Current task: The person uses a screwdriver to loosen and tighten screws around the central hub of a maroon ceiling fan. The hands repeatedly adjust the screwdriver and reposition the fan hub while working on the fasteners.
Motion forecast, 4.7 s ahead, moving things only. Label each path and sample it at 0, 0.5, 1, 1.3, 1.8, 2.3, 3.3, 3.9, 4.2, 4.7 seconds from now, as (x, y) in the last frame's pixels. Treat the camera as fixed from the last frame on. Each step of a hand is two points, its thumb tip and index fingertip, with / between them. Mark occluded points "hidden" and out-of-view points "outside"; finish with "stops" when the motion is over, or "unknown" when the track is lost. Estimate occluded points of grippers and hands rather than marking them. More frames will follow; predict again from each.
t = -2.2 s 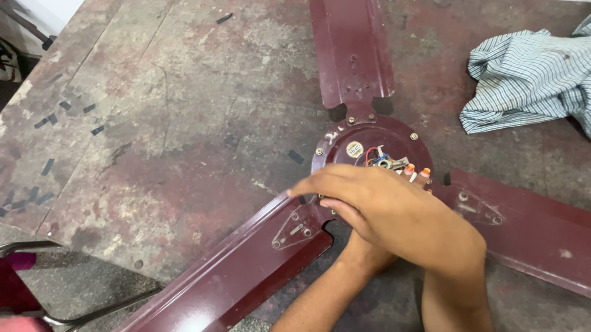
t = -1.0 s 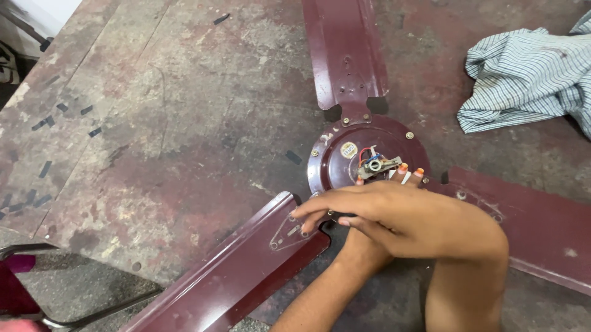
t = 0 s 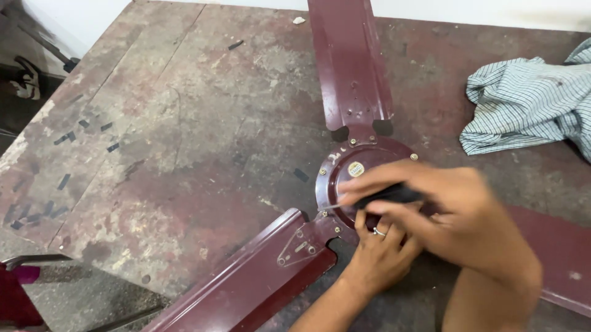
black-handled screwdriver: (374, 198) (504, 152) (485, 131) (464, 131) (461, 134) (450, 134) (477, 128) (480, 137) (466, 135) (464, 135)
left hand: (414, 241)/(424, 222) (404, 228)/(394, 212) (404, 229)/(389, 214) (403, 228)/(389, 213) (403, 227)/(389, 209) stops
right hand: (369, 206)/(356, 178) (510, 125)/(512, 116) (493, 126)/(500, 112) (463, 130)/(470, 118) (458, 133)/(466, 118) (442, 131)/(456, 123) (493, 121)/(502, 102) (483, 132)/(487, 111) (483, 121)/(479, 116) (478, 121)/(476, 116)

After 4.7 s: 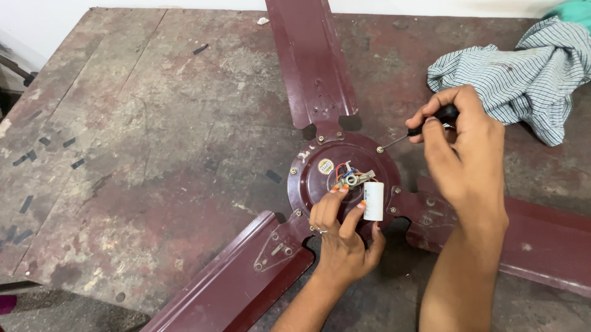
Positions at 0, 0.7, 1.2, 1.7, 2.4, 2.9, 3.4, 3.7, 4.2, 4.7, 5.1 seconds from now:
black-handled screwdriver: (420, 129) (415, 130) (416, 130) (403, 130) (419, 126) (404, 125) (428, 115) (461, 120) (458, 161) (390, 222) (371, 213)
left hand: (375, 224)/(360, 206) (375, 225)/(361, 207) (374, 224)/(361, 207) (372, 224)/(367, 206) (375, 222)/(367, 204) (375, 221)/(368, 204) (374, 220)/(366, 202) (376, 221)/(366, 202) (312, 194)/(298, 177) (307, 193)/(293, 175) (313, 202)/(296, 184)
right hand: (432, 115)/(430, 110) (423, 117)/(420, 112) (425, 118)/(421, 114) (403, 122)/(397, 109) (422, 130)/(429, 104) (402, 126)/(399, 111) (433, 107)/(439, 89) (470, 110)/(496, 95) (464, 174)/(515, 125) (378, 242)/(381, 213) (357, 228)/(374, 208)

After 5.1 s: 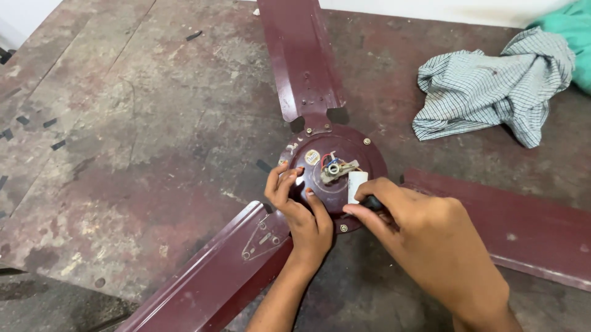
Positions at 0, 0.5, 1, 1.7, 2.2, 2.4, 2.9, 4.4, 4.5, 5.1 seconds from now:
black-handled screwdriver: (368, 202) (359, 213) (361, 213) (359, 217) (362, 210) (369, 195) (432, 142) (393, 137) stops
left hand: (308, 193)/(293, 174) (308, 195)/(291, 174) (308, 195)/(293, 174) (308, 195)/(293, 174) (308, 195)/(294, 174) (308, 195)/(294, 175) (311, 194)/(296, 170) (316, 201)/(320, 165) stops
right hand: (354, 216)/(371, 197) (351, 224)/(359, 205) (352, 225)/(360, 203) (357, 230)/(363, 212) (353, 218)/(371, 204) (348, 184)/(377, 181) (445, 140)/(456, 117) (410, 145)/(394, 110) (411, 145)/(394, 110) (411, 141)/(395, 118)

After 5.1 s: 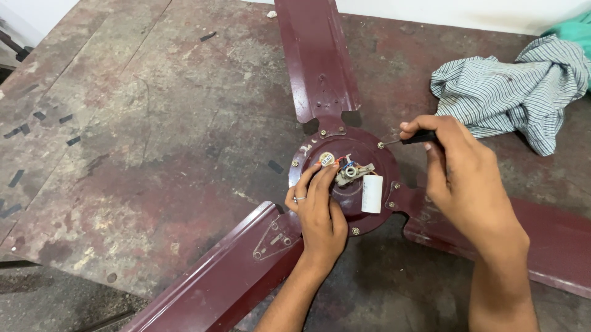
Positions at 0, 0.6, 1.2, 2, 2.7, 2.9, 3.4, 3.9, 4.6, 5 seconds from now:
black-handled screwdriver: (411, 138) (408, 135) (417, 134) (432, 156) (418, 194) (411, 210) (465, 167) (407, 192) (403, 208) (418, 192)
white capacitor with wired shaft bracket: (364, 185) (364, 185) (364, 185) (364, 185) (363, 180) (365, 172) (365, 156) (371, 167) (377, 179) (379, 174)
left hand: (328, 201)/(334, 166) (329, 202)/(336, 166) (342, 192)/(333, 161) (339, 188)/(337, 167) (347, 191)/(339, 173) (353, 192)/(340, 178) (362, 192)/(331, 173) (351, 192)/(342, 165) (351, 192)/(347, 168) (353, 192)/(348, 171)
right hand: (426, 144)/(412, 121) (418, 138)/(414, 115) (429, 137)/(433, 116) (457, 157)/(483, 135) (441, 211)/(460, 189) (430, 229)/(447, 211) (466, 178)/(483, 166) (412, 201)/(419, 190) (405, 209)/(418, 204) (420, 196)/(433, 198)

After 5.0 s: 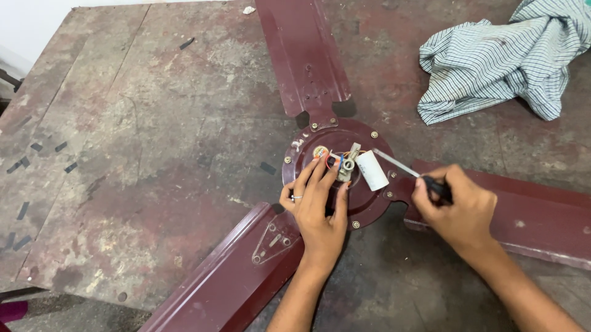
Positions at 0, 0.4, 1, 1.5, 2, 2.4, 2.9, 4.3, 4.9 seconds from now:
black-handled screwdriver: (417, 176) (402, 201) (401, 194) (400, 193) (398, 193) (394, 194) (397, 194) (391, 196) (391, 195)
right hand: (420, 180)/(433, 181) (404, 201)/(420, 200) (406, 193)/(414, 189) (401, 196)/(414, 189) (402, 198)/(416, 189) (401, 203)/(408, 191) (404, 202)/(404, 189) (394, 203)/(398, 192) (398, 203)/(396, 192)

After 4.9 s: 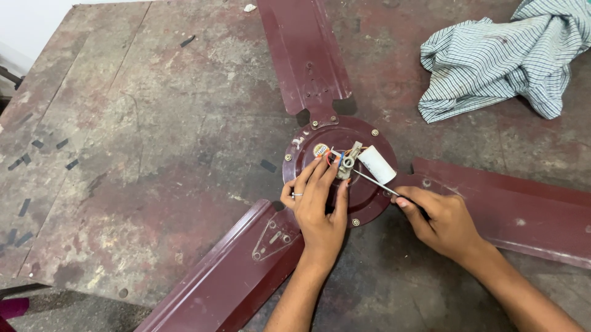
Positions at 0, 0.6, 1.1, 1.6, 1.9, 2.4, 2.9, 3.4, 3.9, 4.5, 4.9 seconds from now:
black-handled screwdriver: (393, 193) (407, 192) (406, 192) (407, 195) (406, 191) (404, 193) (399, 195) (398, 197) (401, 196) (395, 200) (394, 202)
white capacitor with wired shaft bracket: (366, 163) (365, 164) (364, 163) (348, 153) (332, 160) (335, 151) (355, 151) (355, 152) (358, 154) (365, 167) (365, 168)
left hand: (345, 183)/(335, 162) (346, 183)/(336, 162) (344, 184)/(338, 175) (358, 194)/(344, 189) (354, 193)/(344, 194) (346, 193)/(332, 177) (344, 194)/(328, 166) (342, 194)/(325, 167) (342, 197)/(320, 170) (349, 197)/(330, 159) (347, 196)/(329, 160)
right hand: (400, 201)/(398, 190) (420, 187)/(406, 206) (417, 195)/(401, 194) (414, 199)/(404, 194) (412, 198)/(406, 190) (408, 200)/(403, 190) (405, 204)/(399, 192) (402, 204)/(397, 193) (405, 204)/(400, 192) (400, 209)/(396, 196) (400, 211)/(396, 199)

